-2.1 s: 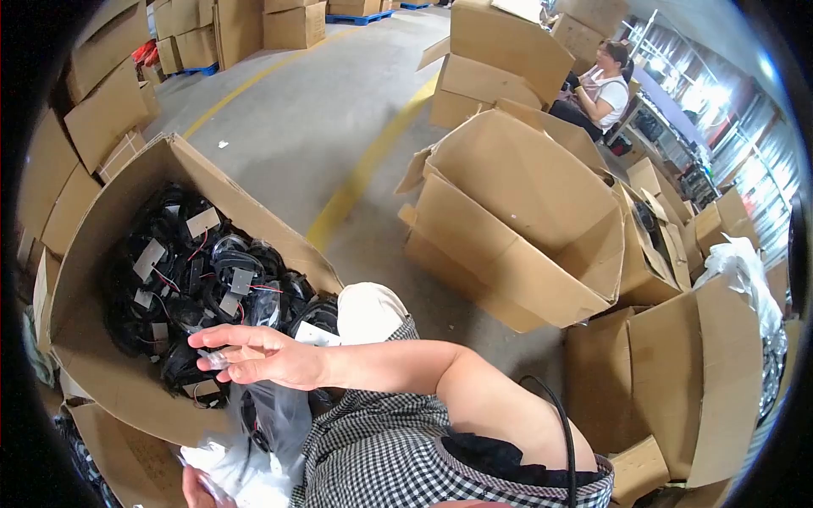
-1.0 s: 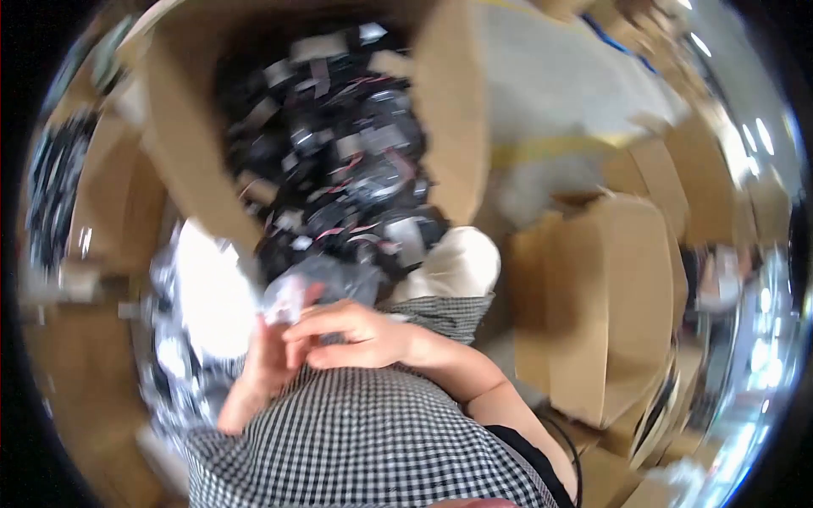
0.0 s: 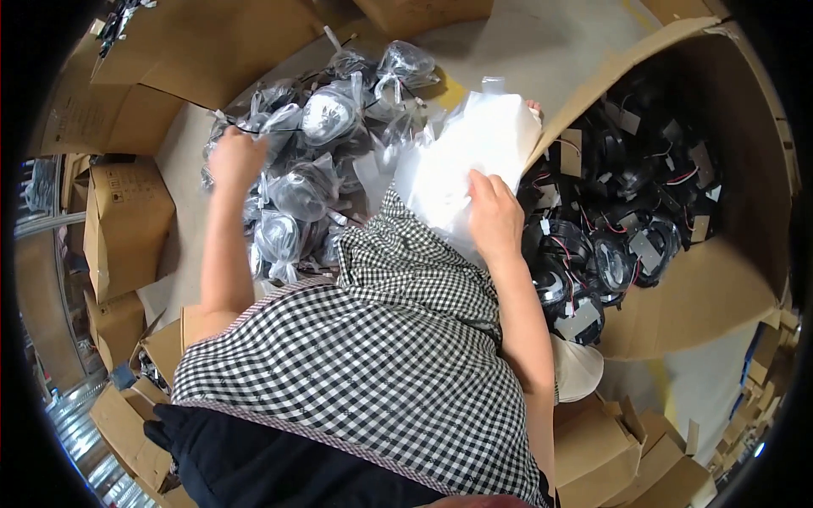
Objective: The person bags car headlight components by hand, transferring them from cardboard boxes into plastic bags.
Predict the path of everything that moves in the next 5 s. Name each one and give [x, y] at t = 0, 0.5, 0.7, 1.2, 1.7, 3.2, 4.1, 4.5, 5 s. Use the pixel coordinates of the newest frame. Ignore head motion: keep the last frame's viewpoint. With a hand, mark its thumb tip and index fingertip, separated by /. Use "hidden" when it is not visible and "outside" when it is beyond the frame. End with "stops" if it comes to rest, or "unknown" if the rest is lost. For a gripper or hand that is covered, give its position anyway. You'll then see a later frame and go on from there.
clear plastic bag: [455, 180] [443, 191] [452, 198] [473, 193] [535, 219] [511, 246] [540, 205] [444, 288] [517, 252]
black headlight with clear lens: hidden hidden hidden hidden hidden hidden [578, 112] [531, 217] [548, 360]
black headlight with clear lens: hidden hidden hidden hidden hidden hidden [667, 318] [663, 346] [581, 345]
left hand: [261, 139]/[246, 147] [392, 111]/[400, 118] [450, 113]/[449, 157] [491, 172]/[490, 174] [536, 229]/[539, 221] [545, 205]/[559, 200] [587, 143]/[599, 107] [519, 211]/[530, 193] [557, 206]/[575, 177]
right hand: [474, 190]/[474, 177] [500, 220]/[497, 206] [496, 218]/[494, 205] [469, 234]/[476, 229] [545, 267]/[543, 286] [579, 282]/[588, 271] [644, 327]/[678, 357] [591, 354]/[629, 339] [585, 415]/[591, 374]

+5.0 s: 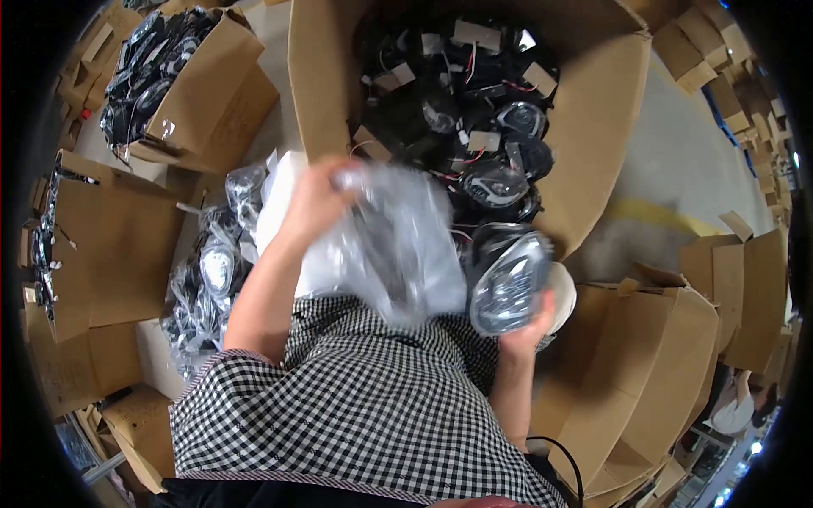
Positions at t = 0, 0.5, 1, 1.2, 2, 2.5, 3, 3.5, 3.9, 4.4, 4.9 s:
clear plastic bag: [400, 241] [410, 167] [414, 208] [419, 234] [412, 247] [423, 262] [208, 367] [208, 367] [208, 367] [208, 367] hidden
black headlight with clear lens: [511, 284] [405, 272] [422, 192] [405, 226] [400, 249] [406, 266] [203, 373] [203, 373] [203, 373] hidden hidden
black headlight with clear lens: [495, 251] [358, 240] [414, 226] [425, 231] [346, 270] [331, 298] hidden hidden hidden hidden hidden
clear plastic bag: hidden hidden hidden hidden hidden hidden [267, 312] [287, 286] [277, 289] [378, 182] [424, 225]
left hand: [362, 193]/[359, 165] [366, 190]/[376, 170] [341, 252]/[336, 227] [318, 229]/[328, 210] [367, 259]/[381, 274] [210, 291]/[216, 307] [207, 290]/[214, 297] [307, 306]/[300, 302] [285, 307]/[282, 304] [398, 323]/[405, 298] [388, 225]/[390, 227]
right hand: [555, 290]/[529, 261] [460, 230]/[428, 184] [476, 222]/[518, 203] [506, 239]/[524, 207] [437, 346]/[435, 284] [455, 260]/[451, 234] [371, 271]/[359, 253] [369, 289]/[360, 276] [365, 295]/[356, 281] [409, 236]/[404, 222] [464, 246]/[462, 235]

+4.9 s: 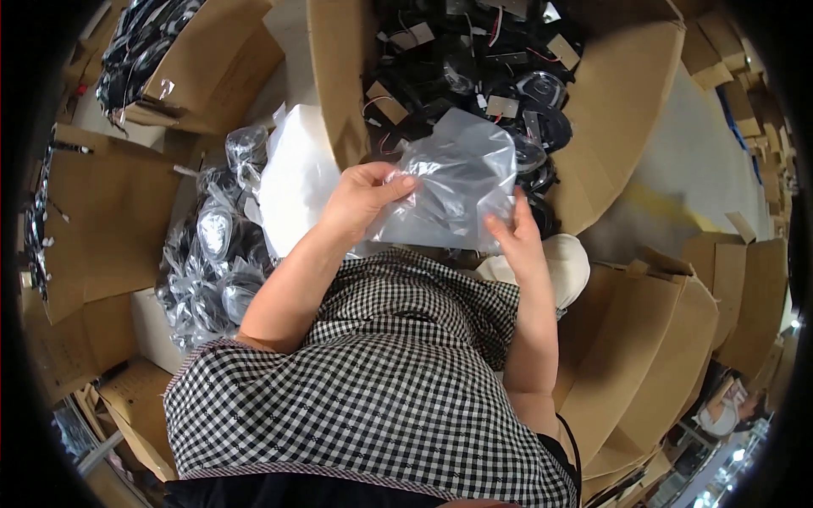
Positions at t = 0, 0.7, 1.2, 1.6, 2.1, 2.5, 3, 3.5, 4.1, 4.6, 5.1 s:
clear plastic bag: [451, 184] [445, 242] [473, 145] [456, 175] [429, 205] [382, 160] [459, 146] [460, 183] [494, 249] [375, 260] [175, 296]
black headlight with clear lens: hidden hidden [453, 84] [482, 95] [440, 309] [463, 225] [455, 183] [466, 194] [506, 261] [368, 261] [177, 298]
black headlight with clear lens: hidden [523, 154] [540, 167] [582, 185] [508, 279] [493, 317] [492, 162] [491, 195] [516, 263] [389, 270] [175, 293]
left hand: [413, 181]/[414, 183] [440, 248]/[441, 219] [463, 74]/[426, 64] [413, 112]/[432, 77] [429, 250]/[469, 262] [420, 116]/[433, 98] [362, 180]/[363, 147] [314, 160]/[316, 145] [382, 184]/[410, 206] [199, 214]/[206, 220] [146, 308]/[148, 319]
right hand: [492, 211]/[490, 198] [443, 250]/[471, 181] [532, 166]/[569, 173] [583, 192]/[604, 183] [542, 295]/[496, 237] [503, 358]/[541, 193] [517, 167]/[505, 154] [507, 227]/[504, 203] [439, 287]/[421, 223] [428, 203]/[394, 171] [321, 206]/[315, 198]

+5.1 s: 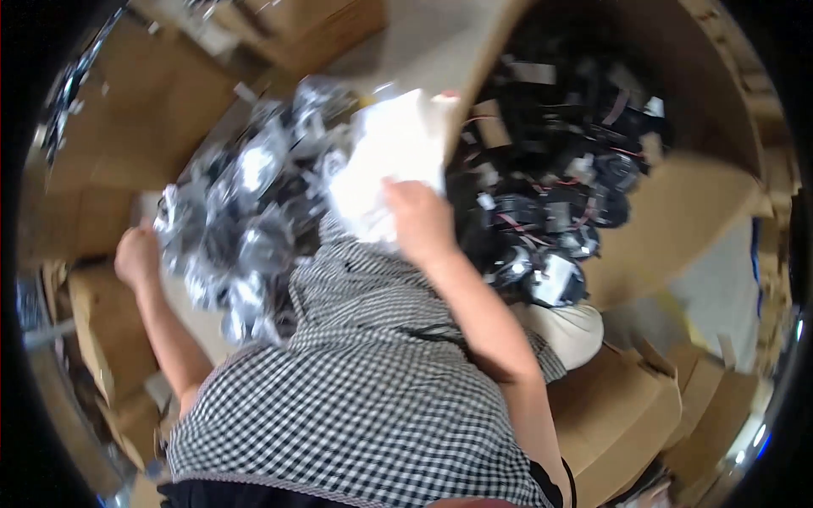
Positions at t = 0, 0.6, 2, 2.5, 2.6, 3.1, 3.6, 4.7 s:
clear plastic bag: [387, 171] [395, 200] [423, 238] [467, 241] [492, 234] [478, 237] [467, 166] [396, 249]
black headlight with clear lens: hidden hidden hidden hidden hidden [461, 203] [508, 100] [486, 301]
black headlight with clear lens: hidden hidden hidden hidden hidden hidden [583, 258] [507, 267]
left hand: [145, 225]/[142, 237] [391, 140]/[386, 179] [416, 226]/[412, 179] [437, 222]/[457, 209] [462, 287]/[493, 267] [477, 193]/[488, 174] [464, 101]/[465, 70] [469, 214]/[483, 190]
right hand: [390, 202]/[386, 191] [432, 230]/[425, 220] [444, 267]/[454, 240] [466, 315]/[525, 260] [469, 304]/[519, 252] [529, 256]/[547, 240] [558, 261]/[596, 243] [542, 328]/[540, 238]

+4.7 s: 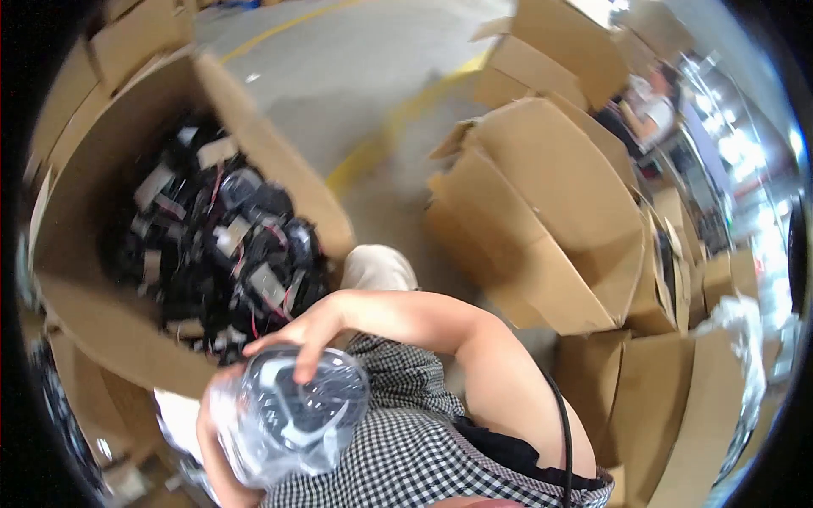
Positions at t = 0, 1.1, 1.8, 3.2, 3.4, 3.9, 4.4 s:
clear plastic bag: [269, 442] [204, 338] [228, 307] [218, 453] [214, 464] outside [175, 478]
black headlight with clear lens: [307, 394] [251, 448] [245, 279] [215, 453] [213, 461] outside [179, 478]
black headlight with clear lens: [280, 371] [229, 475] [262, 300] [235, 428] [232, 436] outside hidden
clear plastic bag: hidden hidden hidden hidden hidden [225, 421] [247, 411]
left hand: [240, 388]/[231, 359] [185, 291]/[181, 310] [228, 378]/[220, 376] [256, 415]/[267, 422] [188, 470]/[204, 480] outside [227, 432]/[216, 430]
right hand: [305, 386]/[247, 351] [290, 418]/[212, 401] [269, 278]/[275, 265] [265, 409]/[241, 399] [216, 324]/[200, 319] [240, 413]/[229, 417] [230, 370]/[224, 368]

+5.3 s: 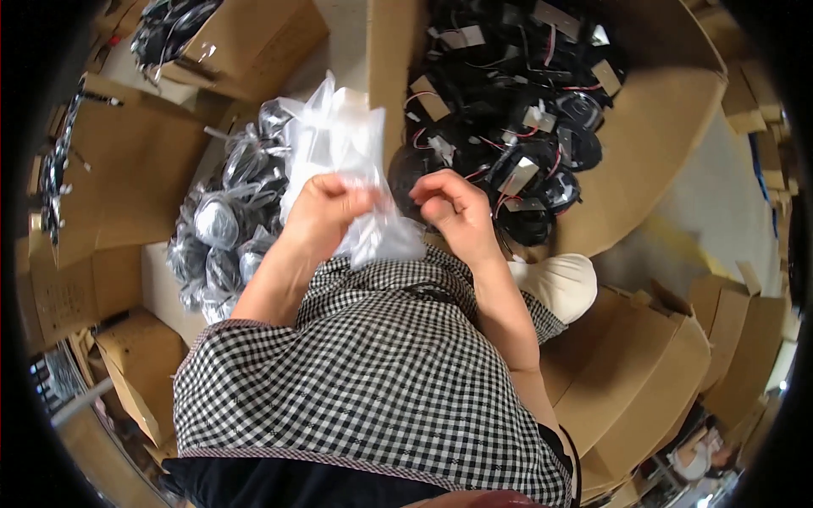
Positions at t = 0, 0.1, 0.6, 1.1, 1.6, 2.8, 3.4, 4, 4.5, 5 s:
clear plastic bag: [362, 190] [395, 208] [406, 186] [415, 238] [439, 180] [331, 236] [401, 110] [482, 136] [465, 195] [494, 248]
black headlight with clear lens: hidden hidden hidden hidden [466, 105] [446, 205] [552, 327] [460, 201] [482, 211] [503, 254]
black headlight with clear lens: [521, 178] [521, 178] [521, 178] [521, 178] [526, 185] hidden [523, 289] [463, 182] [465, 219] [497, 272]
left hand: [368, 188]/[373, 183] [383, 207]/[392, 200] [408, 204]/[419, 200] [412, 215]/[415, 216] [440, 108]/[458, 95] [422, 262]/[423, 216] [383, 99]/[378, 81] [420, 156]/[445, 134] [378, 189]/[384, 191] [439, 268]/[464, 247]
right hand: [415, 203]/[419, 194] [412, 209]/[421, 202] [425, 214]/[436, 210] [460, 239]/[479, 191] [528, 170]/[544, 131] [454, 249]/[511, 194] [591, 340]/[586, 278] [520, 194]/[505, 157] [462, 239]/[504, 212] [574, 283]/[619, 187]

